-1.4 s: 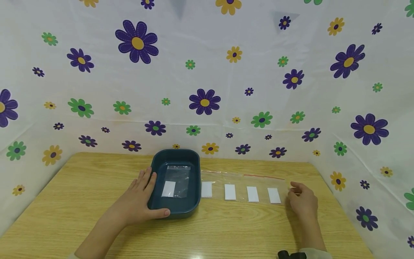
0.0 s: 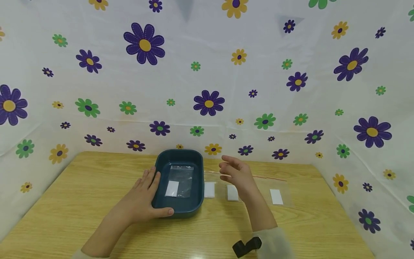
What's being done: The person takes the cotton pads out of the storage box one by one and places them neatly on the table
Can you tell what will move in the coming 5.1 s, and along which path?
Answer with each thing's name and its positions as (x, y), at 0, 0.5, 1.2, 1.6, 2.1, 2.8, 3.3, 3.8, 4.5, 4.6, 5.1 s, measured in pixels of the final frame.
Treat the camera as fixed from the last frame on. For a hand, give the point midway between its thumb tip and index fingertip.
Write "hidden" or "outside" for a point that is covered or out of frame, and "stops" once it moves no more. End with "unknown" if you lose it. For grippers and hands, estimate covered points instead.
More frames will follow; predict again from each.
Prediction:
clear plastic bag with white cotton pad: (179, 181) (179, 181) (179, 181) (177, 181) (173, 181) (168, 183) (179, 177) (187, 173) (211, 171) (214, 171) (234, 174)
right hand: (215, 159) (194, 161) (180, 164) (179, 166) (179, 167) (171, 173) (176, 167) (185, 161) (208, 160) (212, 160) (231, 163)

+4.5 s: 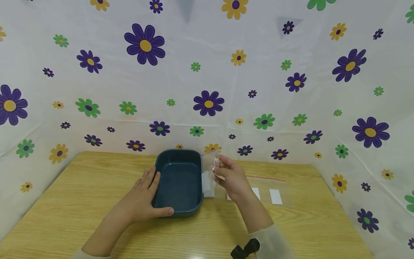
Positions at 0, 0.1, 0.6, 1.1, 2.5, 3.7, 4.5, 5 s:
clear plastic bag with white cotton pad: (210, 171) (214, 171) (234, 174) (250, 181) (291, 185) (301, 192) (305, 196) (303, 196)
right hand: (208, 160) (212, 160) (231, 163) (247, 169) (286, 171) (297, 181) (302, 185) (301, 187)

